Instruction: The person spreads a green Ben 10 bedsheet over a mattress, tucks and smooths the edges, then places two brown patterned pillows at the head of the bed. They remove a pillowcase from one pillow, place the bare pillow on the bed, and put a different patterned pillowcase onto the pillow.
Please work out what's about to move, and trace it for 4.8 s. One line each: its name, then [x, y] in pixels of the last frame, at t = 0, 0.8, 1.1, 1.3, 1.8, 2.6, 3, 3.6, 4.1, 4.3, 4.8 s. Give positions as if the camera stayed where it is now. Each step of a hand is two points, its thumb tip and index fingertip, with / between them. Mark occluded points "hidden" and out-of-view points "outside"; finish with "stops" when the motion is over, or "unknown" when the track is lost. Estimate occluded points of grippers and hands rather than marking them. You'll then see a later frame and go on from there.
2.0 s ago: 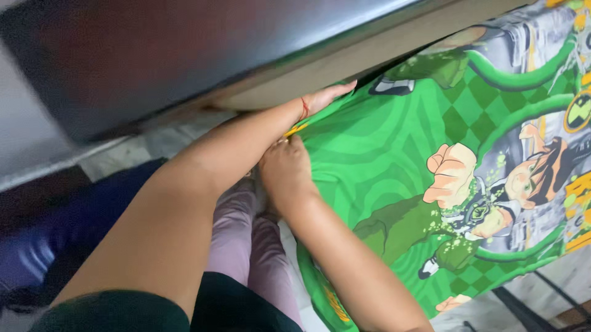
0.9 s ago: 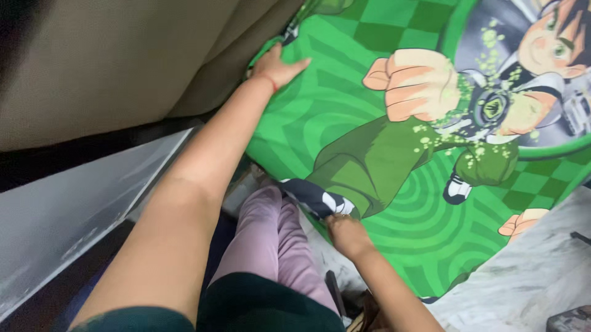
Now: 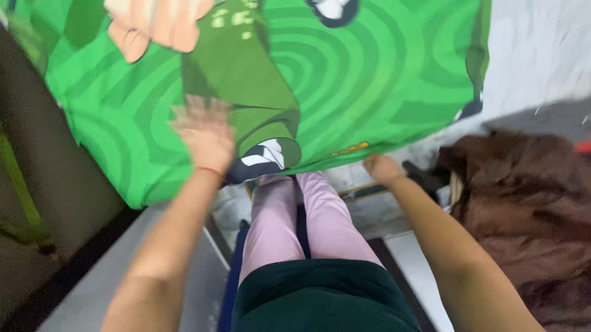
green Ben 10 bedsheet: [259, 83] [309, 26] [321, 19] [356, 3] [417, 7] [405, 1] [371, 8] [356, 13] [335, 8] [337, 10] outside
left hand: [228, 131]/[218, 109] [345, 163]/[365, 109] [339, 158]/[356, 107] [370, 154]/[388, 111] [429, 116]/[440, 105] [421, 138]/[427, 137] [327, 156]/[329, 155] [276, 152]/[283, 149] [275, 161]/[280, 153] [277, 153]/[284, 148] [267, 156]/[274, 151]
right hand: [364, 165]/[365, 164] [357, 135]/[357, 137] [356, 130]/[349, 136] [351, 135]/[348, 134] [353, 139]/[352, 133] [364, 136]/[349, 128] [375, 130]/[353, 109] [354, 161]/[357, 150] [339, 158]/[338, 150] [346, 161]/[342, 149] [316, 157]/[318, 146]

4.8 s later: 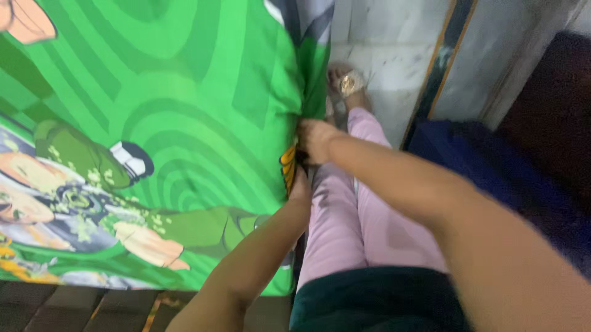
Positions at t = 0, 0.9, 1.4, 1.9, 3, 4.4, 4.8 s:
green Ben 10 bedsheet: [148, 138] [152, 137] [134, 122] [180, 126] [111, 102] [104, 86] [108, 92]
left hand: [296, 195]/[298, 180] [302, 212]/[299, 201] [307, 135]/[310, 119] unknown
right hand: [309, 163]/[305, 146] [308, 167]/[309, 144] [321, 143]/[304, 114] [308, 128]/[310, 117] [333, 98]/[321, 62] [324, 20]/[317, 23] [313, 39]/[298, 3]

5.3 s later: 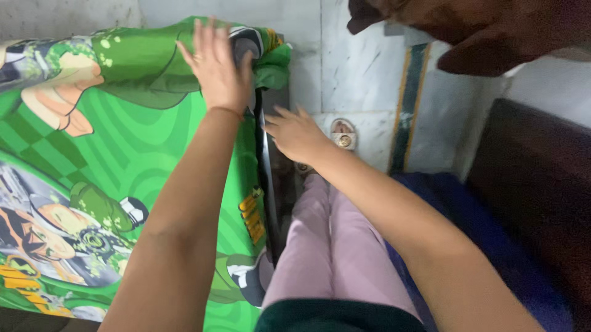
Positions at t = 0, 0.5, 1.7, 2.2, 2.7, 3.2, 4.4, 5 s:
green Ben 10 bedsheet: [125, 166] [56, 239] [56, 239] [56, 239] [56, 239] [30, 162] [120, 144] [138, 129]
left hand: [254, 65]/[241, 38] [226, 228]/[233, 197] [102, 180]/[74, 166] outside/[16, 86] [66, 132]/[137, 151] [150, 52]/[197, 100] [215, 57]/[271, 91] [217, 54]/[229, 57]
right hand: [277, 138]/[270, 130] [350, 191]/[347, 176] outside unknown

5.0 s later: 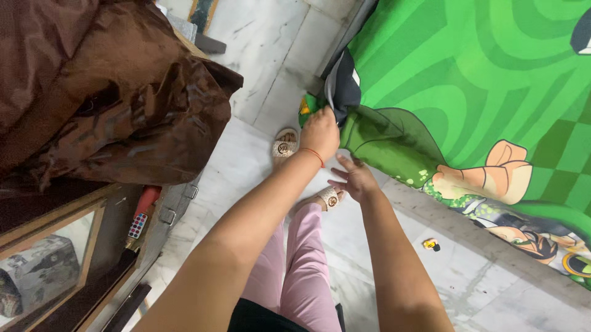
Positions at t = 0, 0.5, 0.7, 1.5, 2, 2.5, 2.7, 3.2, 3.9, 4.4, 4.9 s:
green Ben 10 bedsheet: [471, 115] [466, 123] [467, 125] [455, 132] [450, 132] [459, 144] [455, 146] [441, 145] [422, 122] [438, 106] [458, 103]
left hand: [335, 122]/[329, 114] [333, 147]/[326, 134] [357, 137]/[353, 122] [320, 104]/[312, 82] [333, 73]/[326, 69] [331, 97]/[317, 75] [358, 127]/[344, 112] [432, 194]/[440, 168] [419, 189]/[439, 191] [425, 193]/[451, 166] [423, 192]/[440, 169]
right hand: [338, 156]/[343, 153] [363, 151]/[364, 149] [414, 154]/[417, 145] [380, 154]/[397, 135] [380, 145]/[383, 140] [418, 181]/[426, 171] [464, 214]/[473, 224] [488, 198]/[496, 199] [468, 170]/[479, 164] [468, 168]/[476, 159] [506, 233]/[538, 251]

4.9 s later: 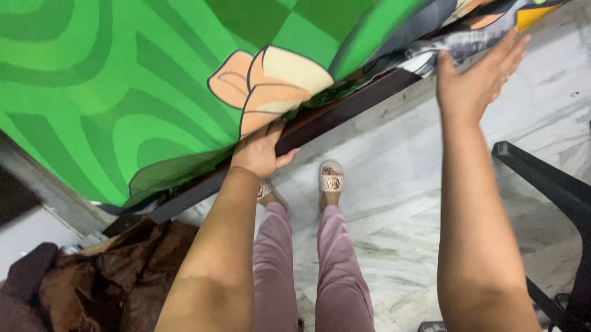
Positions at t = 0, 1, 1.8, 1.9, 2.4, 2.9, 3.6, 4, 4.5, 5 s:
green Ben 10 bedsheet: [203, 74] [244, 42] outside outside outside outside outside outside stops
small yellow and black toy figure: [475, 98] [475, 98] [475, 98] [475, 98] [475, 98] [475, 98] [455, 101] [545, 106] outside outside
left hand: [296, 154]/[282, 118] [297, 155]/[285, 112] [297, 160]/[293, 145] [295, 159]/[290, 138] [425, 84]/[414, 41] [422, 82]/[416, 33] [421, 79]/[412, 32] [427, 78]/[445, 32] [515, 321]/[572, 308] outside
right hand: [440, 63]/[501, 32] [381, 24]/outside [370, 35]/[377, 10] [368, 37]/[374, 13] [426, 50]/[424, 39] [520, 89]/[524, 81] [459, 103]/[467, 100] [555, 113]/[554, 99] outside outside

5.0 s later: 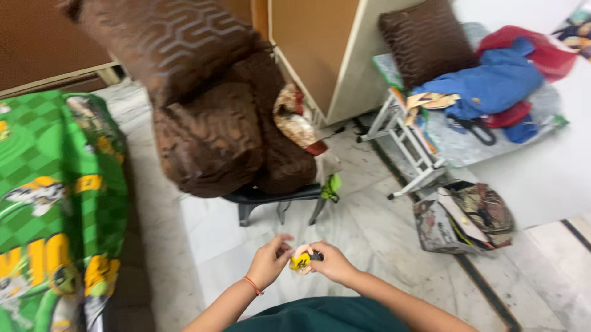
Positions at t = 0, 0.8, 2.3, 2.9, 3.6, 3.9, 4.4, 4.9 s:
green Ben 10 bedsheet: [55, 207] [55, 207] [55, 207] [55, 207] outside outside outside outside
small yellow and black toy figure: [304, 260] [432, 153] hidden hidden hidden hidden hidden hidden
left hand: [291, 252]/[289, 239] [359, 157]/[358, 155] outside outside [99, 307]/[78, 311] [108, 301]/[91, 295] [96, 299]/[92, 298] [98, 274]/[92, 283]
right hand: [309, 262]/[304, 253] [435, 159]/[439, 151] [242, 267]/[240, 273] [155, 271]/[147, 282] [114, 253]/[120, 230] [102, 256]/[114, 249] [68, 256]/[61, 251] [85, 259]/[84, 257]

